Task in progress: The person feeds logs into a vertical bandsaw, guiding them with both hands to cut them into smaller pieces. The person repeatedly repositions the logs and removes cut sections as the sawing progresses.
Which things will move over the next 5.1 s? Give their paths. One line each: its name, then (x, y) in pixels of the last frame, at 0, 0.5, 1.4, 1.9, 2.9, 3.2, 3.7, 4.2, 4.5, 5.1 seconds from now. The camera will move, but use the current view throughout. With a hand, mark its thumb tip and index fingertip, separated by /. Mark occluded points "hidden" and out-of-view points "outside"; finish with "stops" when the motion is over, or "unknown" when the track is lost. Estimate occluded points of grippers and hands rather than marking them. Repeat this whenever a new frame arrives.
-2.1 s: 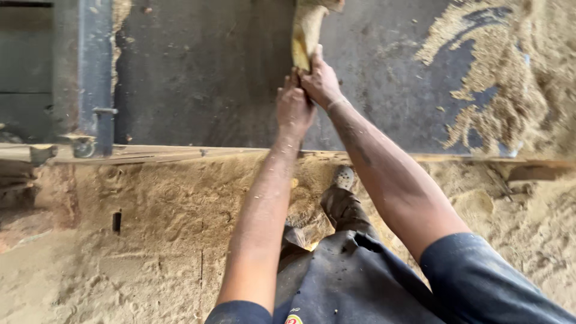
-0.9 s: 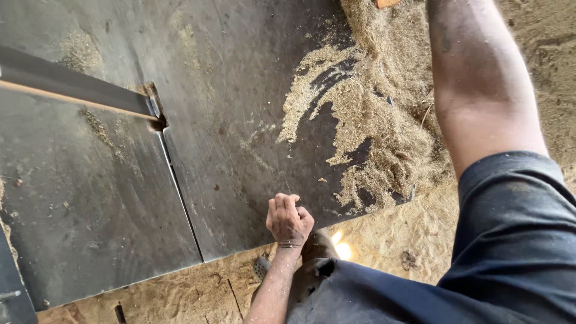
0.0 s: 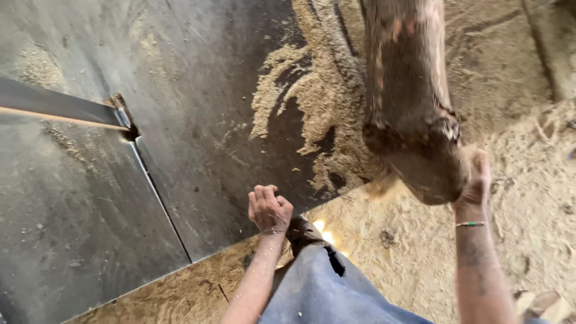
knotted bark-covered log: (409, 95) (413, 113) (258, 221) (214, 213) (241, 202) (236, 219) outside outside outside outside
left hand: (274, 199)/(274, 190) (270, 207)/(270, 199) (321, 289)/(253, 239) (235, 265)/(199, 222) (214, 263)/(228, 226) (223, 271)/(226, 228) outside outside outside outside
right hand: (484, 149)/(465, 142) (452, 194)/(426, 187) (376, 281)/(385, 246) (236, 228)/(253, 192) (295, 228)/(288, 196) (285, 245)/(272, 209) outside outside outside outside

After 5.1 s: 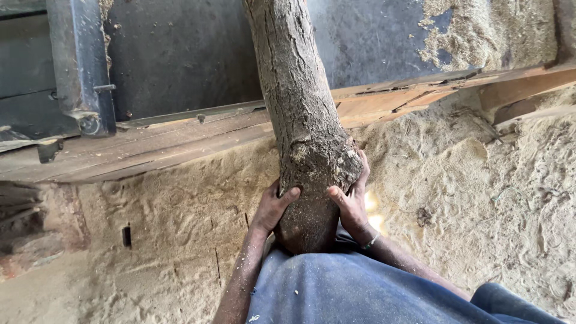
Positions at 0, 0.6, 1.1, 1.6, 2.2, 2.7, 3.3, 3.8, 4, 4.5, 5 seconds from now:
knotted bark-covered log: (304, 121) (305, 118) (305, 116) (305, 104) (306, 94) (305, 82) (302, 61) (300, 39) (298, 38) (302, 21) (300, 9)
left hand: (295, 194)/(287, 172) (300, 206)/(286, 173) (305, 194)/(284, 167) (304, 176)/(288, 153) (310, 157)/(291, 136) (307, 143)/(290, 126) (305, 123)/(286, 114) (294, 96)/(269, 90) (293, 88)/(275, 86) (282, 48)/(270, 54) (268, 16)/(268, 41)
right hand: (329, 192)/(360, 152) (337, 176)/(367, 152) (334, 173)/(356, 146) (335, 156)/(358, 130) (334, 136)/(356, 111) (335, 121)/(354, 97) (330, 98)/(351, 72) (322, 62)/(346, 38) (323, 58)/(346, 36) (322, 18)/(352, 5) outside

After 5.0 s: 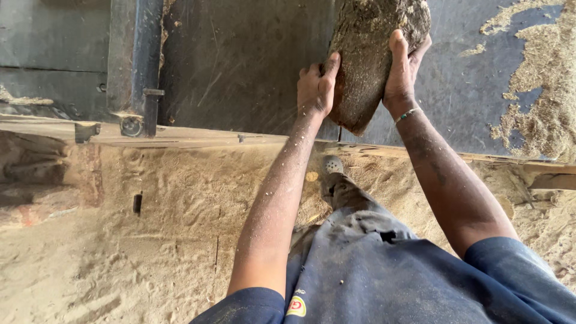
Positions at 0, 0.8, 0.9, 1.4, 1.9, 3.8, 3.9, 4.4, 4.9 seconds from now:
knotted bark-covered log: (371, 54) (356, 47) (356, 47) (349, 34) (331, 23) (403, 64) (408, 82) (420, 136) (416, 187)
left hand: (336, 58)/(326, 74) (328, 28)/(321, 55) (328, 27)/(320, 55) (324, 8)/(318, 41) outside/(300, 21) (287, 102)/(277, 100) (290, 100)/(279, 98) (475, 221)/(442, 153) (432, 271)/(406, 189)
right hand: (399, 40)/(421, 26) (392, 16)/(411, 5) (390, 13)/outside outside outside (408, 70)/(425, 59) (412, 120)/(447, 101) (431, 209)/(410, 196) (414, 241)/(392, 221)

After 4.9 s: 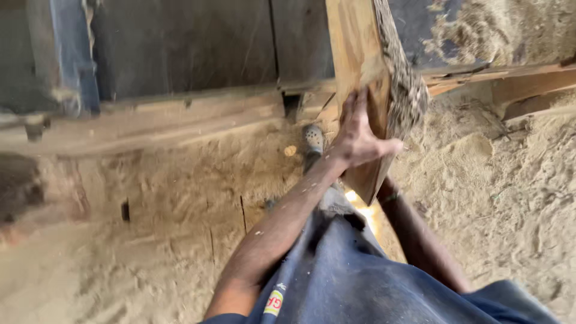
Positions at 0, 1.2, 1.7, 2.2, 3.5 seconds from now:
knotted bark-covered log: (373, 86) (311, 115) (314, 94) (313, 65) (306, 26)
left hand: (398, 152)/(360, 82) (286, 166)/(280, 148) (307, 141)/(275, 130) (320, 123)/(274, 109) (319, 81)/(268, 52)
right hand: (386, 143)/(366, 137) (338, 192)/(370, 160) (340, 145)/(366, 121) (340, 108)/(360, 87) (331, 26)/(344, 8)

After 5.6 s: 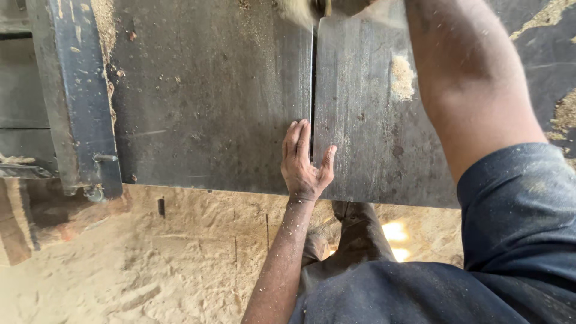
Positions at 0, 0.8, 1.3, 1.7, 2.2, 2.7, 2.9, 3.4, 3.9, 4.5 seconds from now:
knotted bark-covered log: hidden hidden hidden (379, 170) (319, 238) (295, 241) (295, 236) (302, 213) (310, 192) (310, 158)
left hand: (333, 144)/(307, 122) (310, 148)/(291, 120) (306, 156)/(292, 128) (329, 218)/(331, 188) (309, 315)/(294, 265) (296, 303)/(284, 269) (296, 299)/(286, 264) (290, 287)/(287, 255) (294, 265)/(293, 234) (301, 204)/(291, 183)

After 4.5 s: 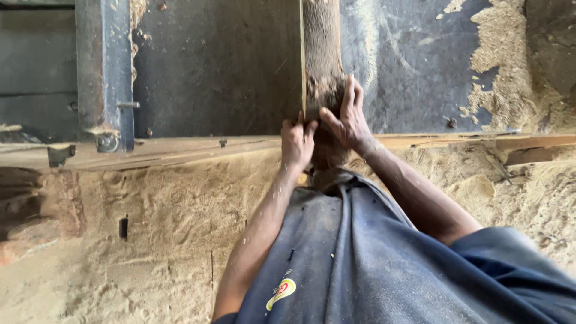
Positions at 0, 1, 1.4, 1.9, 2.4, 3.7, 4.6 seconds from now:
knotted bark-covered log: (324, 72) (319, 61) (315, 47) (311, 24) hidden (412, 109) (323, 187)
left hand: (316, 123)/(304, 113) (317, 132)/(305, 106) (319, 110)/(302, 86) (316, 85)/(294, 53) (323, 123)/(300, 98) (305, 232)/(285, 213) (324, 263)/(307, 241)
right hand: (322, 113)/(355, 78) (322, 122)/(342, 93) (319, 101)/(340, 73) (313, 58)/(347, 43) (356, 115)/(361, 97) (394, 133)/(441, 91) (326, 322)/(353, 276)

